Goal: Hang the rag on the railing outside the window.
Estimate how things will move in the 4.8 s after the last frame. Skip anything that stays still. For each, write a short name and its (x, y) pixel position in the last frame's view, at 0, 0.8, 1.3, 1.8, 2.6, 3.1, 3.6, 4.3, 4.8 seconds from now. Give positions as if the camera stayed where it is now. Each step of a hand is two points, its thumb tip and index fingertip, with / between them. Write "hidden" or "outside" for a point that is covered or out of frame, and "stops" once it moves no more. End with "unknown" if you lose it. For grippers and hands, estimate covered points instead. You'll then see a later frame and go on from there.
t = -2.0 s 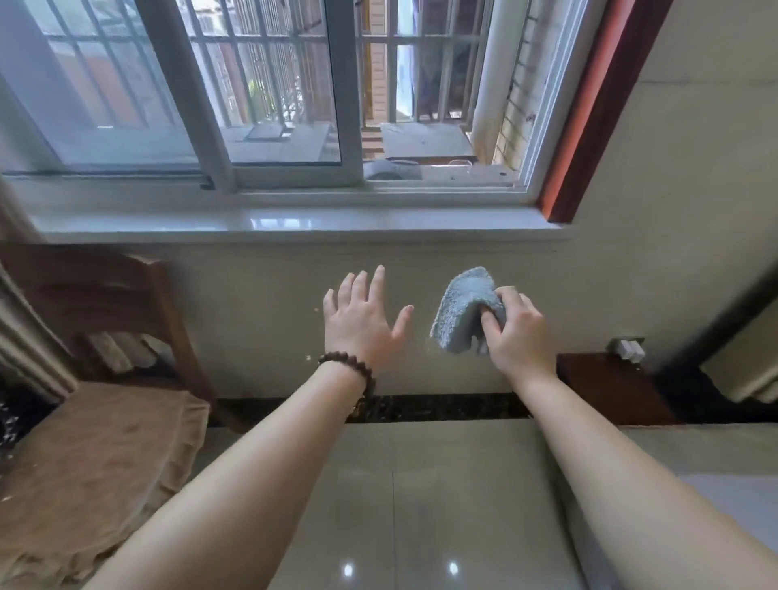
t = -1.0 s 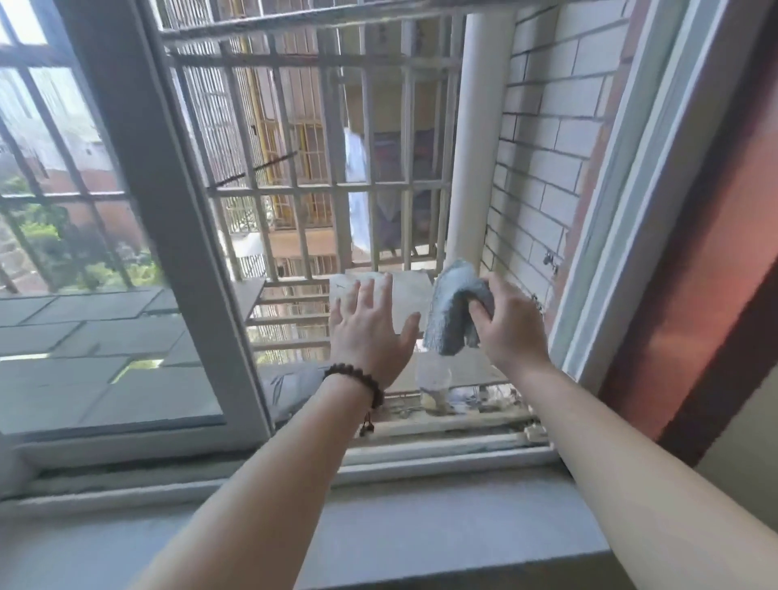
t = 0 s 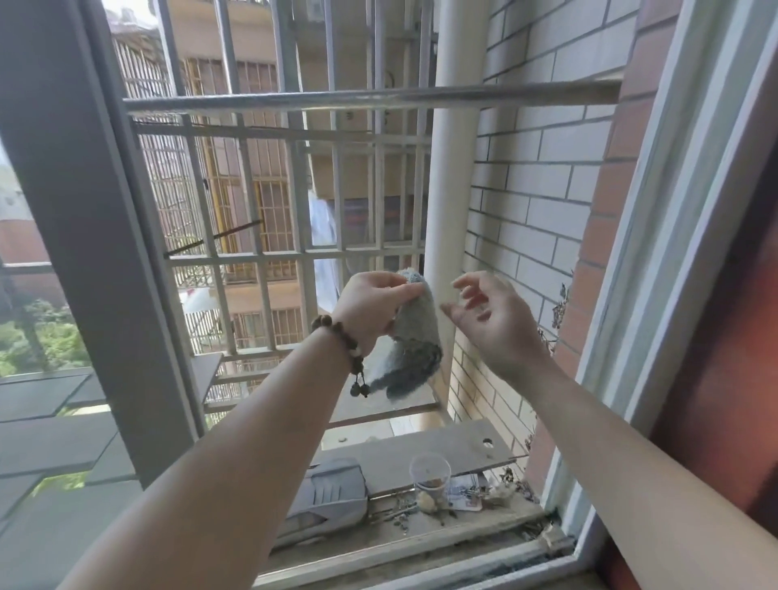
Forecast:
gray rag with scalloped edges: (411, 337) (421, 334) (422, 337) (438, 350) (447, 262) (427, 191) (438, 144) (435, 152) (443, 147)
left hand: (426, 286)/(420, 295) (427, 297)/(420, 274) (426, 266)/(418, 270) (432, 233)/(429, 243) (375, 182)/(372, 184) (343, 77)/(344, 86) (375, 67)/(375, 51) (347, 86)/(351, 84) (362, 90)/(363, 85)
right hand: (441, 303)/(453, 287) (434, 286)/(426, 285) (437, 274)/(431, 279) (421, 260)/(435, 266) (514, 168)/(515, 184) (534, 72)/(518, 64) (482, 59)/(486, 51) (501, 80)/(500, 83) (499, 87)/(503, 84)

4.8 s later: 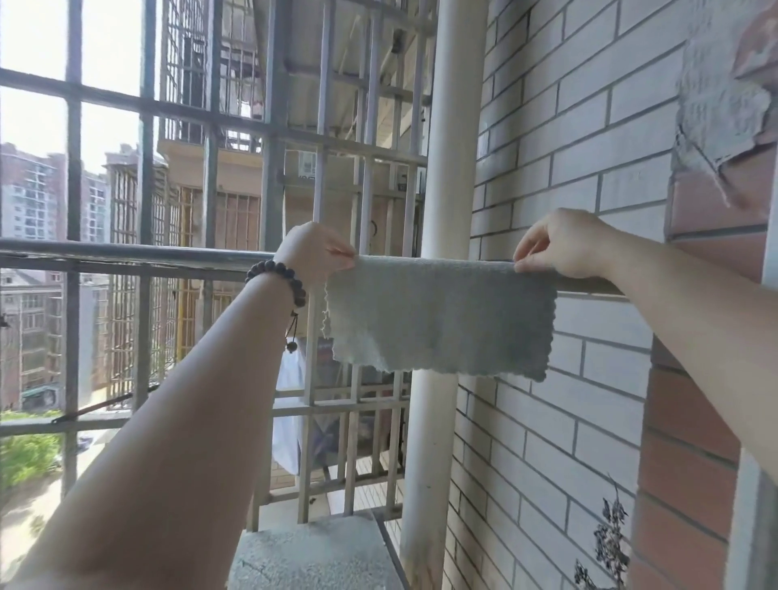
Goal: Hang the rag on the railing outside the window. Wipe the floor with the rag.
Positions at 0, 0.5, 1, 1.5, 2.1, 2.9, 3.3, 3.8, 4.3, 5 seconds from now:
left hand: (352, 257)/(353, 251) (352, 246)/(357, 250) (325, 322)/(319, 329) (327, 342)/(326, 349) (398, 352)/(399, 366) (392, 433)/(365, 401) outside/(342, 547) outside unknown
right hand: (511, 268)/(515, 266) (507, 259)/(508, 263) (539, 312)/(552, 314) (539, 351)/(543, 358) (462, 366)/(456, 376) (493, 449)/(481, 462) outside/(484, 552) outside unknown

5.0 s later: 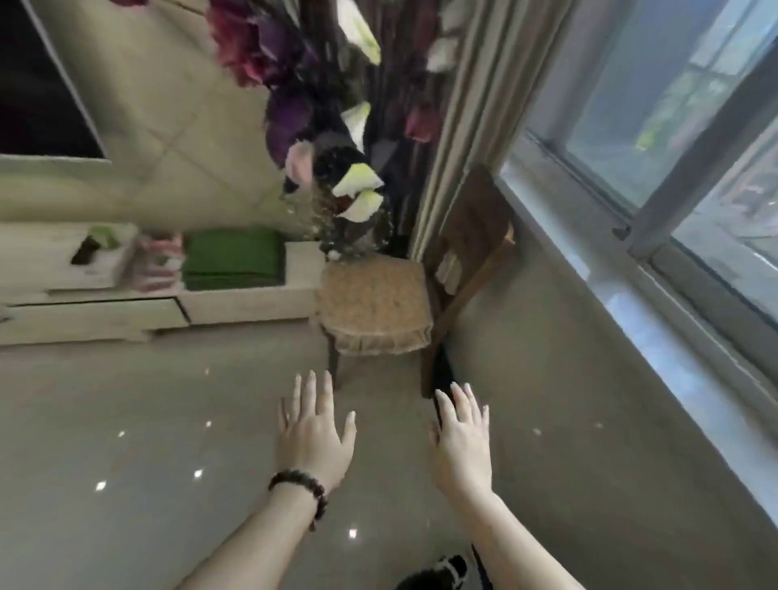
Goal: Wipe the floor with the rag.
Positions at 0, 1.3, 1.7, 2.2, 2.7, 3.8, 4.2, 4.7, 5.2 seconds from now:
left hand: (350, 407)/(324, 372) outside outside outside outside outside outside outside outside
right hand: (432, 413)/(437, 395) outside outside outside outside outside outside outside outside

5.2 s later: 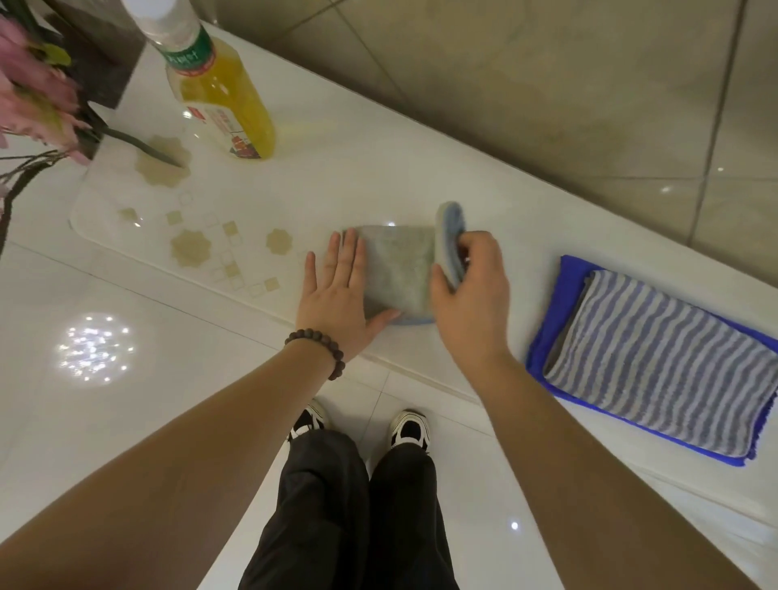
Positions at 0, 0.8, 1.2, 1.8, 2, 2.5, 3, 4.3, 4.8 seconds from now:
folded gray-blue rag: (407, 270) (388, 268) (364, 281) (201, 496) (171, 561) (118, 588) (166, 463) (185, 409) (126, 388)
left hand: (397, 303)/(355, 236) (297, 322)/(269, 271) (232, 378)/(197, 328) outside outside outside (148, 506)/(119, 501) (163, 454)/(121, 460) (168, 442)/(116, 452)
right hand: (437, 267)/(453, 251) (343, 276)/(370, 229) (352, 303)/(354, 259) (207, 533)/(194, 486) outside/(157, 549) outside/(105, 573) (165, 461)/(159, 455) (188, 428)/(169, 417) (125, 404)/(107, 397)

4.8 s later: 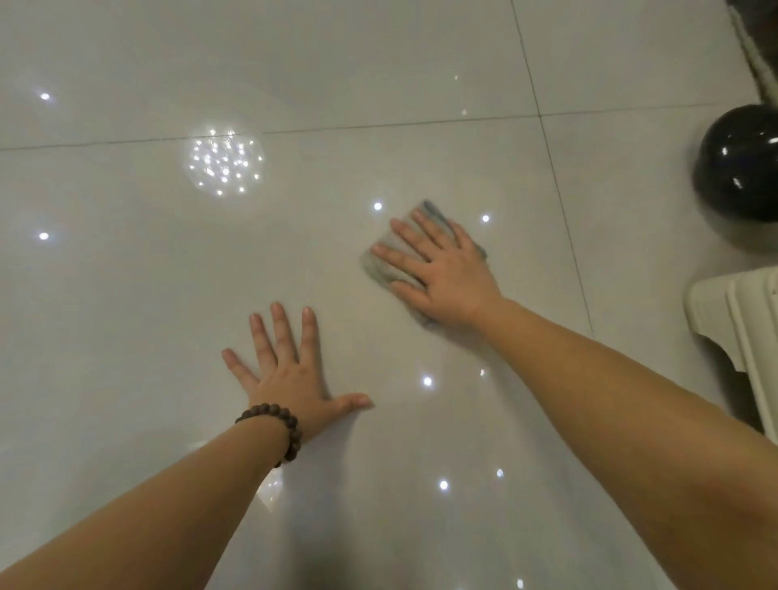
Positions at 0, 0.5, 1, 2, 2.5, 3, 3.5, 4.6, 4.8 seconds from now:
folded gray-blue rag: (421, 259) (373, 223) (420, 341) (452, 474) (278, 519) (274, 452) (214, 425) outside (51, 173)
left hand: (375, 391)/(301, 306) (376, 385)/(301, 304) (369, 387)/(304, 308) (239, 495)/(209, 425) outside outside outside (24, 492)/outside (23, 491)/outside
right hand: (396, 274)/(384, 237) (343, 258)/(329, 218) (374, 367)/(377, 317) (420, 491)/(426, 434) (222, 548)/(251, 451) (227, 471)/(253, 414) (174, 453)/(183, 400) outside (29, 201)/(31, 160)

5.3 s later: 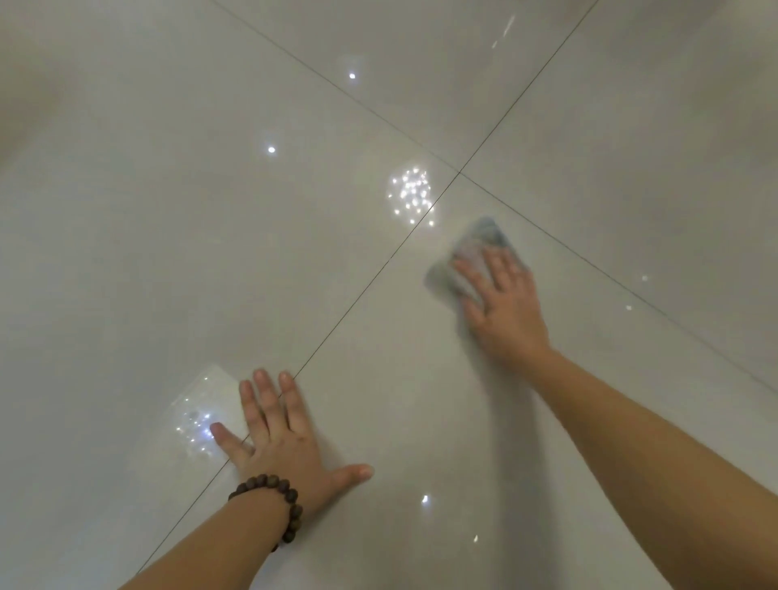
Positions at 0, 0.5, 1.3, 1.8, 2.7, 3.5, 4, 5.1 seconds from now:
folded gray-blue rag: (478, 268) (395, 319) (199, 552) (195, 582) (108, 561) outside outside outside
left hand: (379, 456)/(274, 375) (377, 456)/(273, 374) outside outside outside outside outside outside
right hand: (465, 295)/(459, 258) (397, 366)/(378, 325) outside/(172, 574) outside/(158, 587) outside/(67, 529) outside outside outside

